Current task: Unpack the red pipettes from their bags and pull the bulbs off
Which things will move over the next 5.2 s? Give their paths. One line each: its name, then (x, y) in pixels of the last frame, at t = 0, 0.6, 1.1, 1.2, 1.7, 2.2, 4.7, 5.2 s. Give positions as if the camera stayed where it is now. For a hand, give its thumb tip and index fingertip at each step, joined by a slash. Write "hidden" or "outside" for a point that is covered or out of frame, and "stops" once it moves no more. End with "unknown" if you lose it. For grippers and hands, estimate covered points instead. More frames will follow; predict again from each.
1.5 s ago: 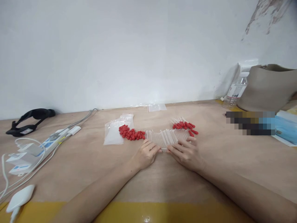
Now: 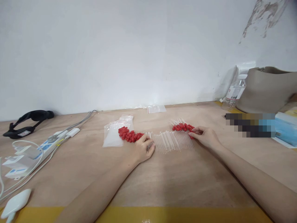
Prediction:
red rubber bulb: hidden hidden (182, 121) (180, 121) (165, 148) (166, 153) hidden hidden
clear glass pipette tube: hidden hidden (176, 117) (173, 118) (159, 147) (161, 152) hidden hidden
red rubber bulb: hidden hidden hidden hidden hidden hidden (195, 122) (163, 149)
clear glass pipette tube: hidden hidden hidden hidden hidden hidden (189, 117) (157, 149)
left hand: (154, 145)/(156, 142) (154, 150)/(154, 142) (153, 147)/(154, 140) (152, 146)/(153, 138) (156, 147)/(159, 146) (159, 153)/(159, 153) (150, 146)/(152, 139) (154, 149)/(159, 147)
right hand: (190, 133)/(192, 132) (181, 126)/(184, 127) (184, 122)/(185, 123) (183, 123)/(183, 124) (169, 148)/(169, 146) (167, 152)/(166, 152) (195, 123)/(196, 125) (168, 151)/(167, 150)

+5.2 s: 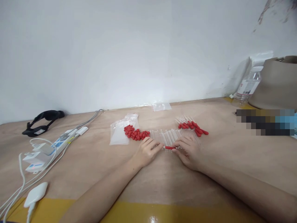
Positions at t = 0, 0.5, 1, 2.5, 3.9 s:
red rubber bulb: (169, 147) (172, 153) (208, 126) hidden hidden
clear glass pipette tube: (163, 147) (168, 153) (153, 131) hidden hidden
red rubber bulb: hidden hidden hidden (193, 123) (171, 149)
clear glass pipette tube: hidden hidden hidden (188, 119) (165, 147)
left hand: (160, 147)/(165, 145) (165, 154)/(167, 153) (149, 138)/(154, 132) (158, 143)/(156, 134) (162, 147)/(164, 148)
right hand: (174, 149)/(173, 148) (173, 153)/(172, 151) (200, 127)/(198, 124) (191, 124)/(194, 125) (171, 147)/(170, 147)

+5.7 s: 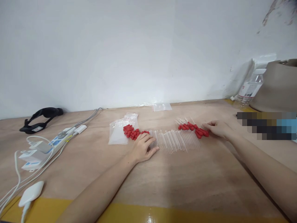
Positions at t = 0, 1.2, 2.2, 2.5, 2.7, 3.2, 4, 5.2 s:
red rubber bulb: hidden (171, 144) (174, 149) (211, 120) (212, 121) (204, 126) hidden hidden
clear glass pipette tube: hidden (162, 144) (165, 149) (153, 132) (157, 130) hidden hidden hidden
red rubber bulb: hidden hidden hidden hidden hidden hidden (194, 124) (169, 147)
clear glass pipette tube: hidden hidden hidden hidden hidden hidden (189, 120) (163, 147)
left hand: (158, 148)/(157, 140) (158, 145)/(162, 141) (158, 146)/(158, 147) (148, 135)/(152, 133) (153, 135)/(157, 132) (163, 143)/(164, 140) (155, 142)/(156, 138) (161, 148)/(161, 148)
right hand: (202, 124)/(206, 128) (173, 146)/(172, 146) (180, 147)/(175, 148) (205, 120)/(203, 117) (210, 121)/(209, 117) (203, 125)/(205, 126) (190, 124)/(194, 127) (167, 148)/(167, 150)

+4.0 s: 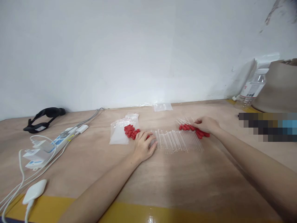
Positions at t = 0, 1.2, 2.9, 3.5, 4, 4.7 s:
red rubber bulb: (195, 124) (169, 147) (205, 128) hidden hidden hidden
clear glass pipette tube: (190, 120) (164, 147) hidden hidden hidden hidden
red rubber bulb: hidden hidden hidden (186, 126) (187, 124) (171, 150)
clear glass pipette tube: hidden hidden hidden (181, 122) (180, 118) (166, 149)
left hand: (156, 142)/(156, 138) (162, 148)/(161, 148) (158, 143)/(158, 135) (155, 140)/(156, 134) (155, 140)/(156, 135) (162, 150)/(163, 149)
right hand: (191, 124)/(195, 127) (168, 148)/(168, 150) (202, 123)/(204, 126) (184, 127)/(188, 129) (187, 121)/(189, 125) (171, 150)/(171, 151)

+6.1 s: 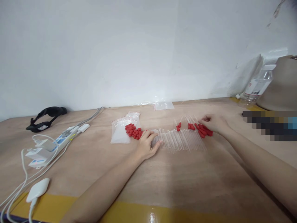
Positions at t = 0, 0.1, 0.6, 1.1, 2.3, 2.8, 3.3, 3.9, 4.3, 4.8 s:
red rubber bulb: (178, 129) (178, 129) (178, 127) (174, 149) hidden (209, 123) hidden hidden hidden hidden
clear glass pipette tube: (175, 122) (175, 122) (175, 122) (168, 148) (167, 131) hidden hidden hidden hidden hidden
red rubber bulb: (180, 125) (180, 125) (180, 125) (180, 125) (180, 125) (180, 125) (180, 125) (179, 126) (175, 149) (175, 153)
clear glass pipette tube: (182, 119) (182, 119) (182, 119) (182, 119) (182, 119) (182, 119) (182, 119) (174, 127) (170, 149) (170, 153)
left hand: (160, 141)/(159, 136) (158, 139)/(158, 135) (157, 139)/(158, 136) (163, 147)/(169, 145) (161, 137)/(165, 137) (166, 148)/(166, 141) (160, 143)/(161, 142) (159, 144)/(164, 138) (166, 149)/(171, 148) (166, 153)/(166, 152)
right hand: (199, 121)/(202, 123) (192, 121)/(195, 123) (179, 126)/(182, 129) (174, 150)/(178, 151) unknown

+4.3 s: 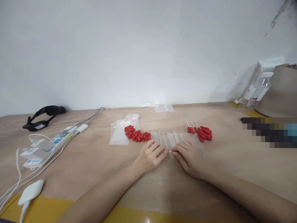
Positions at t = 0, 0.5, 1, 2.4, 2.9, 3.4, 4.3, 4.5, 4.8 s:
red rubber bulb: (174, 152) (175, 157) (200, 122) hidden hidden (204, 122) stops
clear glass pipette tube: (170, 152) (169, 156) (160, 131) hidden hidden hidden hidden hidden hidden
red rubber bulb: hidden hidden hidden hidden (195, 121) (177, 147) (185, 141) (209, 121) (212, 122)
clear glass pipette tube: hidden hidden hidden hidden (195, 109) (169, 146) (159, 140) (161, 132) (167, 134)
left hand: (165, 152)/(170, 151) (165, 157)/(165, 155) (153, 137)/(158, 133) (169, 154)/(170, 142) (166, 149)/(169, 139) (162, 145)/(168, 145) (159, 142)/(158, 143) (157, 138)/(161, 135) (164, 140)/(168, 140)
right hand: (175, 153)/(173, 155) (176, 156)/(173, 155) (198, 124)/(195, 122) (195, 124)/(200, 124) (193, 113)/(193, 118) (175, 149)/(172, 148) (185, 140)/(181, 139) (201, 120)/(201, 118) (204, 122)/(208, 123)

